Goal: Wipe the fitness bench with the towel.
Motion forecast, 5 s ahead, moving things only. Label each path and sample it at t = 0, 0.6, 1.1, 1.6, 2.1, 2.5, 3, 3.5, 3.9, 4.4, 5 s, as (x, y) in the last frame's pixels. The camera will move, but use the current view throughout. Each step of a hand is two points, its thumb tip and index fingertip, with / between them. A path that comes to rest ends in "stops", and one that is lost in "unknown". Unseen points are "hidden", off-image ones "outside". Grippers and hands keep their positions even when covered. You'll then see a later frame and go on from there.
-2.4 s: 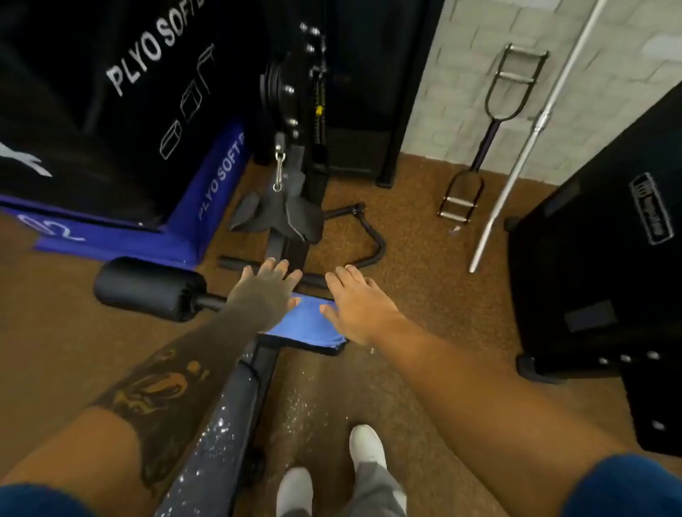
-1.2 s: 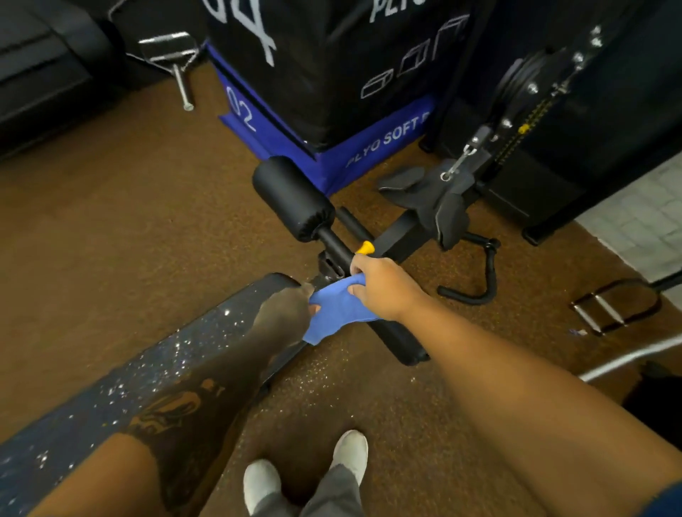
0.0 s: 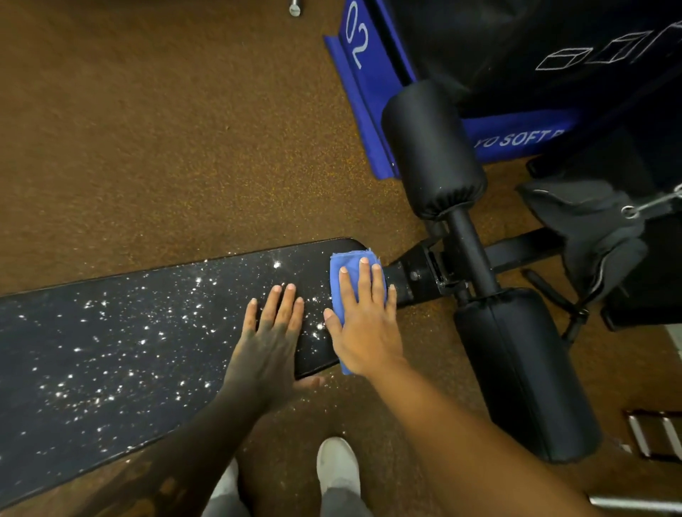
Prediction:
blue towel: (353, 292) (357, 274) (343, 267) (342, 269) (341, 295) (344, 292) (340, 277) (332, 277) (322, 278) (335, 264) (295, 274)
left hand: (328, 377)/(294, 300) (317, 381)/(281, 299) (322, 377)/(281, 291) (323, 377)/(280, 290) (322, 381)/(280, 293) (319, 385)/(278, 294) (318, 384)/(276, 292) (314, 383)/(266, 293) (306, 389)/(255, 296) (302, 390)/(249, 296) (298, 387)/(246, 296)
right hand: (331, 310)/(349, 271) (342, 279)/(351, 242) (327, 273)/(329, 237) (315, 276)/(324, 240) (334, 311)/(327, 273) (331, 302)/(331, 264) (323, 285)/(326, 249) (315, 286)/(320, 250) (308, 287)/(307, 251) (318, 269)/(331, 236) (285, 287)/(277, 251)

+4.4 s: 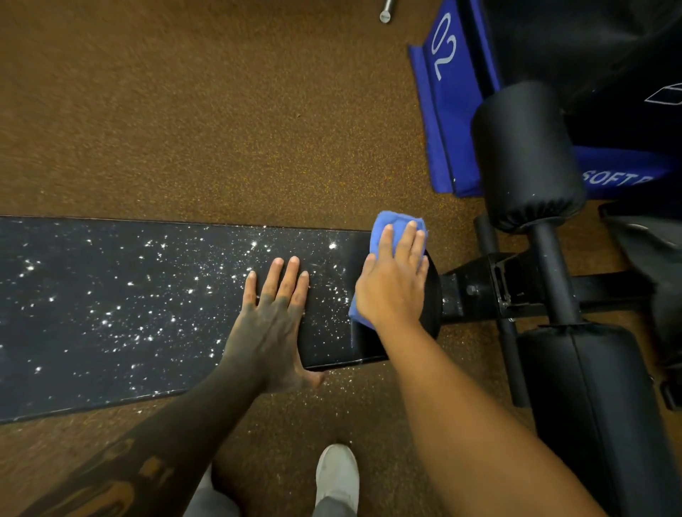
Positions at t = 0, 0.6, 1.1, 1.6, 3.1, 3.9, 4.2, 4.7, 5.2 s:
blue towel: (392, 257) (350, 259) (363, 255) (348, 274) (347, 293) (327, 269) (322, 291) (318, 280) (330, 275)
left hand: (334, 379)/(300, 270) (331, 375)/(297, 269) (329, 379)/(297, 271) (328, 376)/(296, 270) (301, 393)/(281, 279) (287, 390)/(263, 279) (286, 384)/(261, 277) (287, 385)/(261, 278) (276, 392)/(248, 279)
right hand: (373, 259)/(393, 229) (337, 270)/(335, 232) (347, 260)/(352, 225) (331, 289)/(336, 247) (320, 303)/(340, 264) (305, 277)/(322, 240) (300, 303)/(312, 261) (298, 289)/(308, 249) (310, 284)/(325, 248)

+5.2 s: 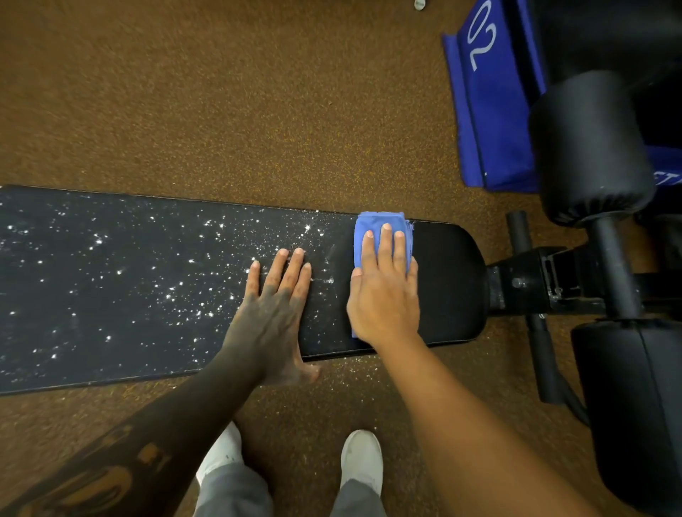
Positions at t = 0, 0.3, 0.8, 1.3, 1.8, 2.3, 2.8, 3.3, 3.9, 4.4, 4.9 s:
blue towel: (382, 261) (380, 255) (372, 233) (330, 228) (339, 233) (319, 276) (324, 275) (315, 293) (331, 289) (299, 302) (299, 284)
left hand: (330, 372)/(304, 262) (329, 372)/(300, 260) (316, 370)/(291, 260) (303, 376)/(280, 263) (295, 372)/(270, 260) (285, 378)/(263, 267) (276, 381)/(260, 267) (270, 378)/(262, 267) (271, 376)/(251, 262) (263, 375)/(241, 266) (253, 374)/(228, 260)
right hand: (362, 269)/(376, 234) (365, 265)/(373, 230) (347, 235)/(368, 203) (313, 236)/(315, 199) (321, 233)/(332, 199) (306, 302)/(307, 261) (302, 293)/(314, 250) (297, 304)/(308, 262) (309, 295)/(327, 257) (285, 311)/(297, 272) (282, 285)/(299, 248)

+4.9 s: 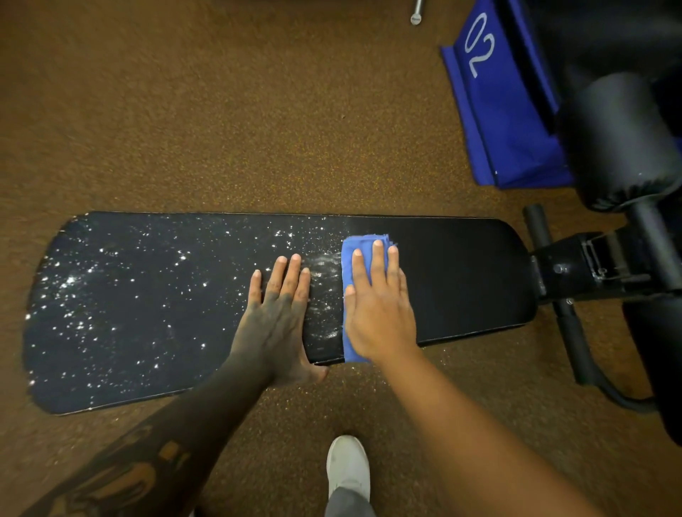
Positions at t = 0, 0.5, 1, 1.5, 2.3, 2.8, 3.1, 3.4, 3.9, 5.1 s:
blue towel: (367, 284) (363, 262) (364, 240) (331, 240) (325, 254) (325, 274) (320, 289) (345, 291) (318, 317) (311, 255)
left hand: (338, 369)/(302, 266) (328, 372)/(293, 266) (318, 373)/(281, 266) (312, 375)/(277, 268) (303, 377)/(271, 269) (294, 382)/(268, 272) (295, 380)/(269, 273) (290, 380)/(261, 273) (276, 385)/(250, 276) (258, 385)/(234, 275)
right hand: (353, 285)/(362, 251) (351, 263)/(364, 230) (351, 238)/(370, 209) (317, 241)/(323, 208) (304, 270)/(313, 231) (311, 295)/(314, 255) (307, 312)/(311, 272) (326, 310)/(340, 272) (302, 336)/(313, 297) (296, 260)/(317, 229)

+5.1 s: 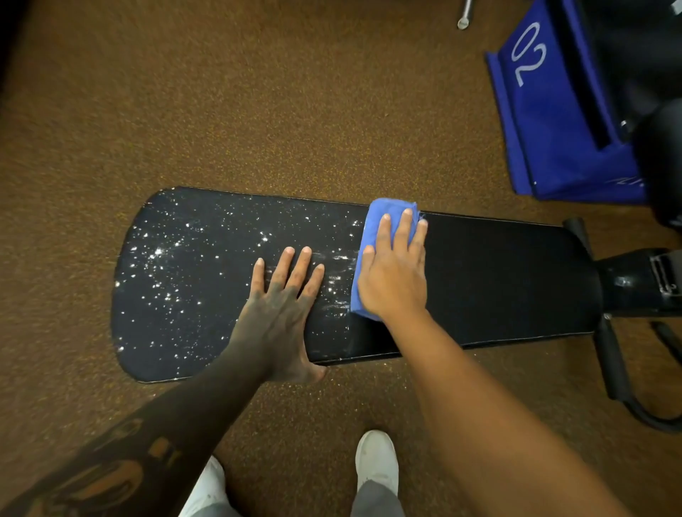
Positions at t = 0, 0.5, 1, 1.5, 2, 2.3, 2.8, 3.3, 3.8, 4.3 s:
blue towel: (386, 247) (380, 229) (359, 229) (358, 226) (335, 237) (340, 232) (338, 247) (342, 257) (330, 292) (373, 303)
left hand: (336, 370)/(317, 260) (333, 371)/(311, 260) (332, 370)/(302, 260) (332, 370)/(302, 258) (334, 370)/(296, 258) (333, 371)/(294, 259) (323, 376)/(289, 262) (319, 372)/(290, 262) (311, 372)/(284, 261) (295, 377)/(269, 262)
right hand: (371, 251)/(391, 222) (357, 236)/(378, 205) (347, 237)/(352, 202) (347, 224)/(357, 193) (328, 250)/(326, 214) (328, 244)/(333, 208) (319, 250)/(321, 213) (331, 256)/(336, 221) (313, 301)/(318, 261) (365, 307)/(379, 275)

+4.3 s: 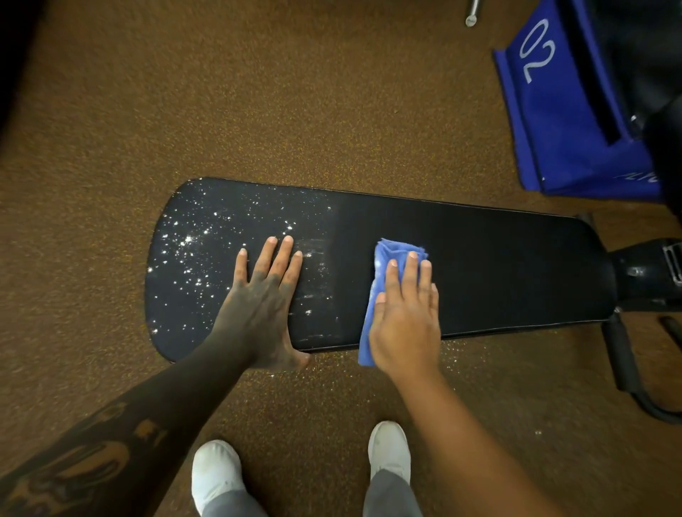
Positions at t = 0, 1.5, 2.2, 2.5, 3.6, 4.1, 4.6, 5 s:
blue towel: (394, 290) (329, 214) (318, 213) (307, 219) (308, 261) (329, 268) (337, 295) (343, 286)
left hand: (321, 360)/(295, 250) (293, 361)/(265, 252) (293, 358)/(263, 250) (293, 358)/(263, 251) (290, 359)/(258, 251) (287, 364)/(257, 253) (285, 363)/(256, 253) (280, 362)/(253, 252)
right hand: (387, 294)/(400, 263) (311, 230)/(315, 194) (303, 229)/(309, 192) (291, 238)/(294, 201) (294, 285)/(300, 243) (313, 290)/(326, 250) (325, 324)/(333, 282) (326, 312)/(339, 273)

